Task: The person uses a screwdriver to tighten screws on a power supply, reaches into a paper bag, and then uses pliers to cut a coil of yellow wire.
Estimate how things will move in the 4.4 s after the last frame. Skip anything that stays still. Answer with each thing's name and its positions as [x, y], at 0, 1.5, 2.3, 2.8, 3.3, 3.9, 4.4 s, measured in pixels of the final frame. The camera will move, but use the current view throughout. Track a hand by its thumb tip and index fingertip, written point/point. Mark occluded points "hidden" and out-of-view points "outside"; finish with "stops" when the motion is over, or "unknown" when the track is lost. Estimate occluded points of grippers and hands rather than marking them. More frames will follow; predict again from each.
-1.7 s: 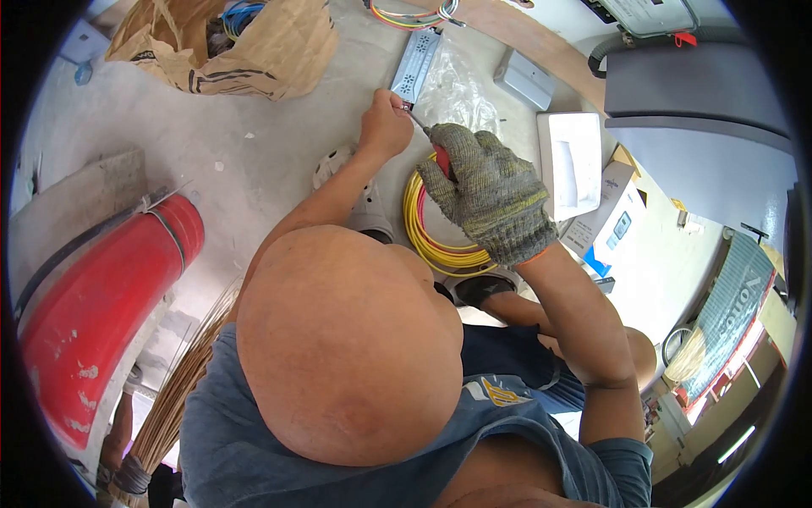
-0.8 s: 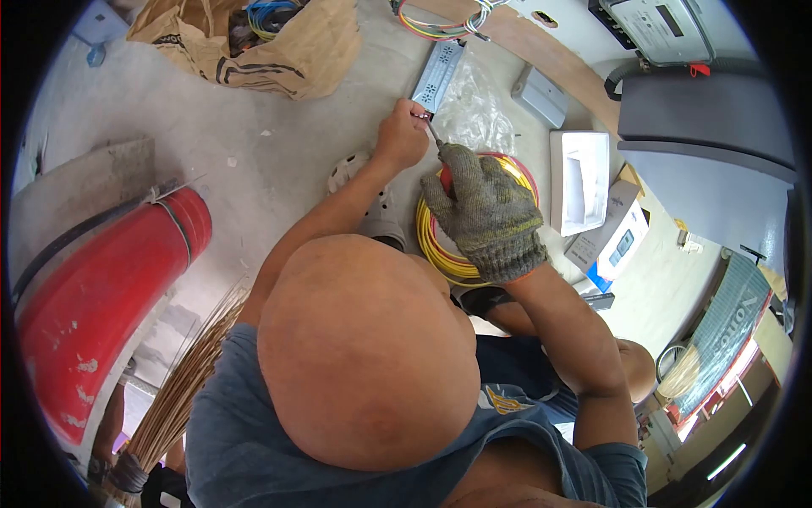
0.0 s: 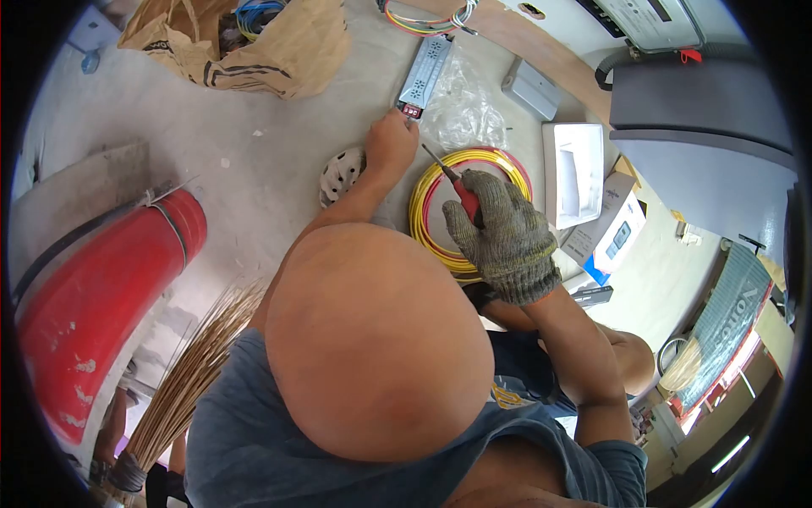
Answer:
red-handled screwdriver: [454, 179] [468, 173] [464, 163] [463, 160] [466, 153] [468, 153] [463, 146]
left hand: [416, 124]/[403, 121] [414, 132]/[413, 123] [413, 129]/[414, 119] [411, 128]/[411, 118] [411, 118]/[414, 109] [415, 119]/[419, 110] [415, 119]/[420, 112]
right hand: [454, 214]/[471, 183] [472, 213]/[488, 181] [462, 201]/[476, 165] [463, 201]/[479, 163] [464, 189]/[479, 149] [464, 187]/[478, 147] [457, 176]/[472, 139]

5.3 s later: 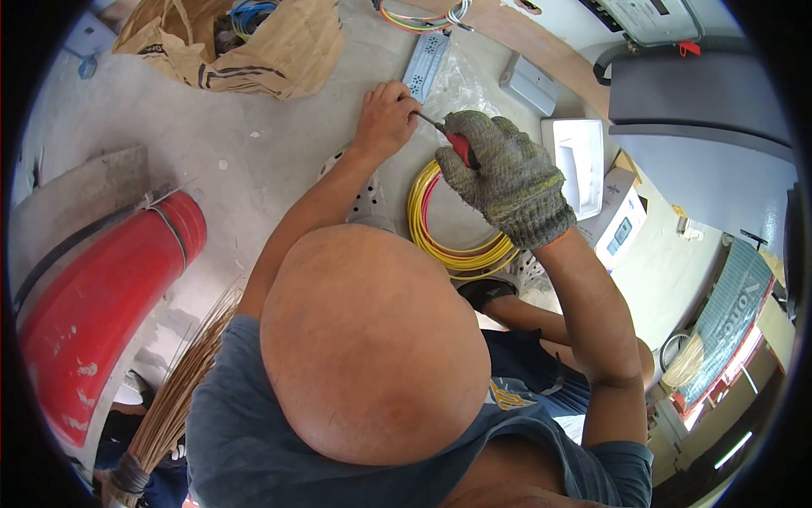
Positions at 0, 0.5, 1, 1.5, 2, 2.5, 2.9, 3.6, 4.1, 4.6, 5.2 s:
red-handled screwdriver: [448, 133] [442, 137] [438, 130] [441, 128] [441, 126] [451, 122] [447, 122] [479, 127] [484, 151] [471, 150] [463, 160]
right hand: [445, 160]/[458, 127] [436, 163]/[448, 130] [438, 156]/[448, 123] [439, 157]/[453, 124] [443, 151]/[454, 117] [451, 146]/[464, 112] [446, 145]/[458, 110] [481, 147]/[496, 118] [490, 174]/[505, 146] [479, 187]/[491, 152] [469, 194]/[475, 159]

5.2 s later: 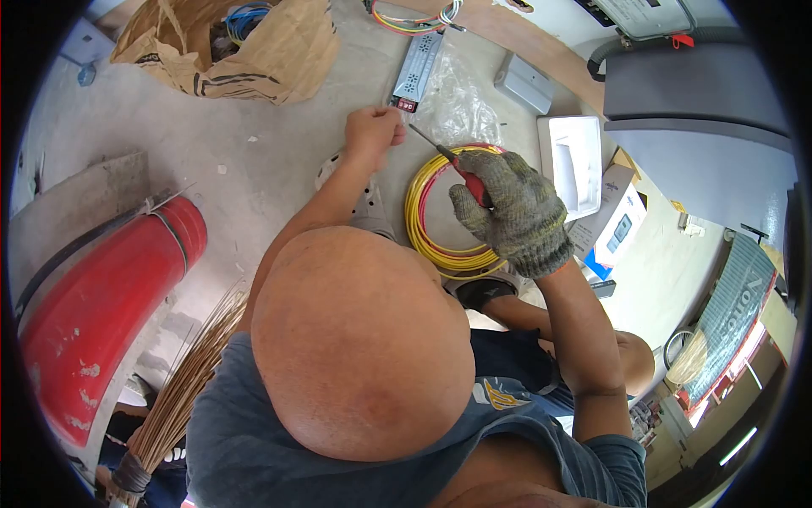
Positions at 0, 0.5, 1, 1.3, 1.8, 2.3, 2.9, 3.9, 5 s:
red-handled screwdriver: [454, 160] [471, 163] [452, 169] [448, 169] [435, 168] [434, 149] [430, 133] stops
left hand: [397, 111]/[398, 113] [405, 126]/[402, 122] [404, 111]/[405, 114] [403, 111]/[405, 112] [403, 107]/[405, 108] [403, 109]/[407, 107] [401, 117]/[405, 110] stops
right hand: [461, 194]/[466, 158] [476, 197]/[485, 165] [457, 216]/[463, 183] [452, 216]/[456, 184] [439, 223]/[433, 191] [439, 196]/[435, 164] [448, 174]/[437, 143] [448, 171]/[441, 150] [450, 169]/[436, 150]

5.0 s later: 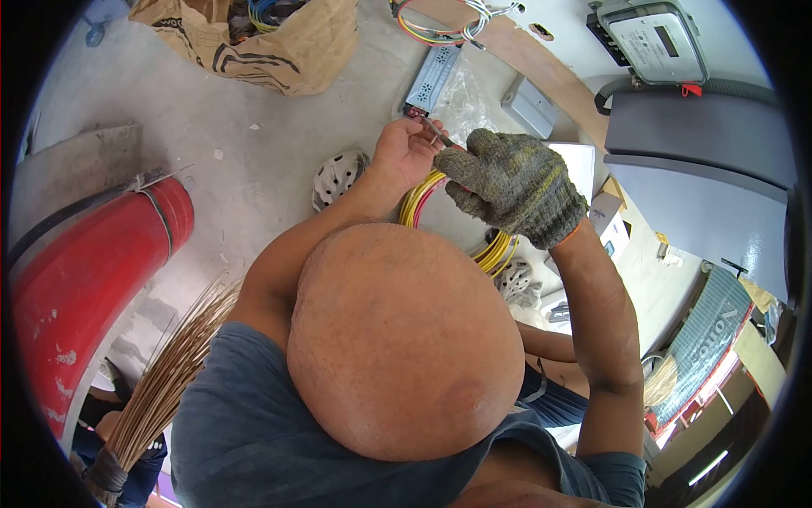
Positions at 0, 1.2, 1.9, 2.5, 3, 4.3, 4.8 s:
red-handled screwdriver: [450, 145] [459, 109] [465, 101] [455, 67] [471, 91] [483, 134] [491, 185]
silver metal power supply: [431, 80] [431, 80] [431, 80] [431, 80] [431, 80] [435, 80] [441, 108]
left hand: [417, 125]/[423, 119] [421, 130]/[421, 118] [435, 153]/[438, 142] [460, 120]/[456, 118] [463, 141]/[461, 138] [455, 66]/[454, 59] [456, 100]/[455, 96]
right hand: [464, 184]/[454, 164] [467, 121]/[468, 87] [469, 100]/[465, 68] [436, 75]/[465, 70] [460, 97]/[467, 61] [481, 155]/[486, 123] [490, 205]/[495, 167]

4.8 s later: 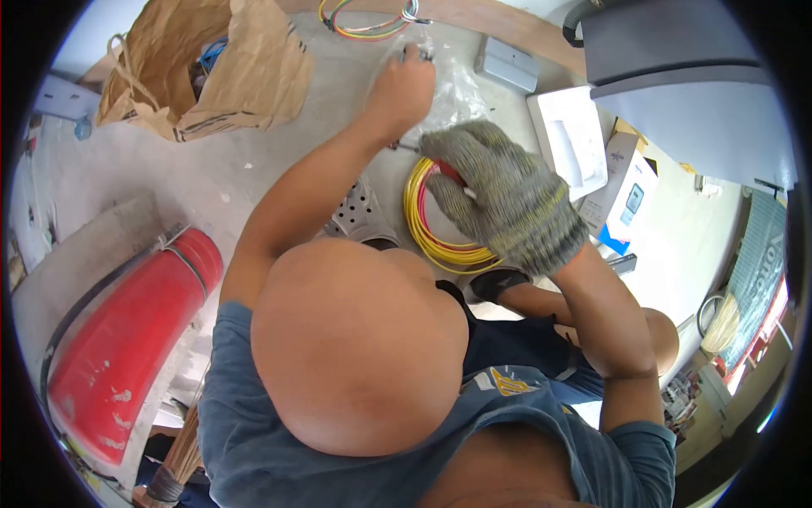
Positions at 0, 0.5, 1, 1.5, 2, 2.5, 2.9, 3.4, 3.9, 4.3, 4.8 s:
red-handled screwdriver: [439, 163] [506, 184] [510, 135] [502, 117] [491, 103] [488, 115] [479, 108] [460, 107] [454, 107] [442, 105] [425, 86]
silver metal power supply: [409, 95] [404, 125] [404, 125] [404, 125] [404, 125] [404, 121] [402, 119] [400, 119] [399, 118] [398, 113] [391, 109]
left hand: [417, 83]/[417, 79] [406, 114]/[401, 112] [399, 81]/[414, 72] [399, 75]/[398, 67] [406, 82]/[405, 77] [413, 81]/[410, 76] [401, 85]/[399, 78] [387, 90]/[386, 83] [378, 87]/[381, 86] stops
right hand: [444, 183]/[438, 142] [532, 208]/[539, 183] [525, 170]/[532, 146] [520, 149]/[525, 120] [511, 142]/[515, 108] [506, 150]/[509, 120] [496, 143]/[497, 112] [474, 142]/[472, 112] [473, 142]/[467, 113] [460, 143]/[459, 112] [452, 126]/[438, 91]

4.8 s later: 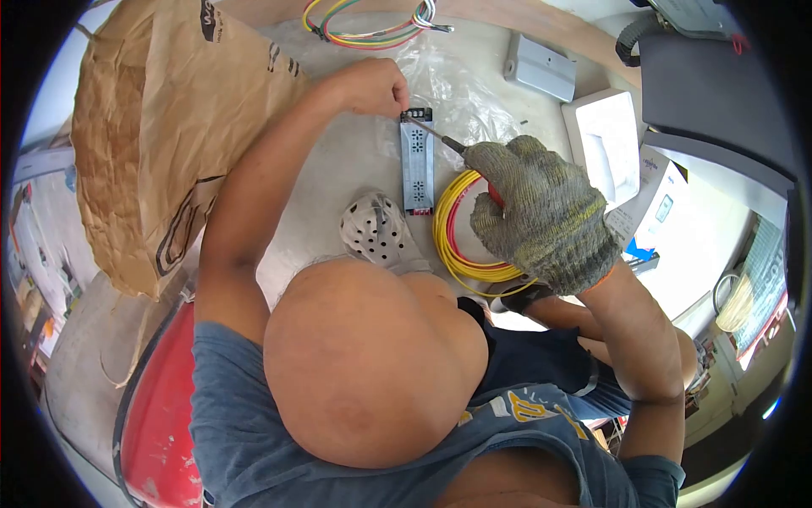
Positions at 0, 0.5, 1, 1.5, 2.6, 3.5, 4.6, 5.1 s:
red-handled screwdriver: [462, 150] [455, 146] [453, 142] [451, 142] [454, 141] [453, 137] [491, 183] [479, 173]
left hand: [392, 110]/[397, 107] [390, 112]/[397, 108] [391, 115]/[394, 109] [392, 111]/[394, 106] [394, 105]/[389, 110] [396, 107]/[388, 111] [406, 135]/[405, 121] [396, 125]/[401, 111]
right hand: [494, 203]/[479, 161] [491, 201]/[472, 155] [491, 190]/[471, 150] [489, 192]/[468, 149] [490, 194]/[470, 153] [493, 191]/[471, 149] [532, 240]/[513, 194] [520, 234]/[501, 186]

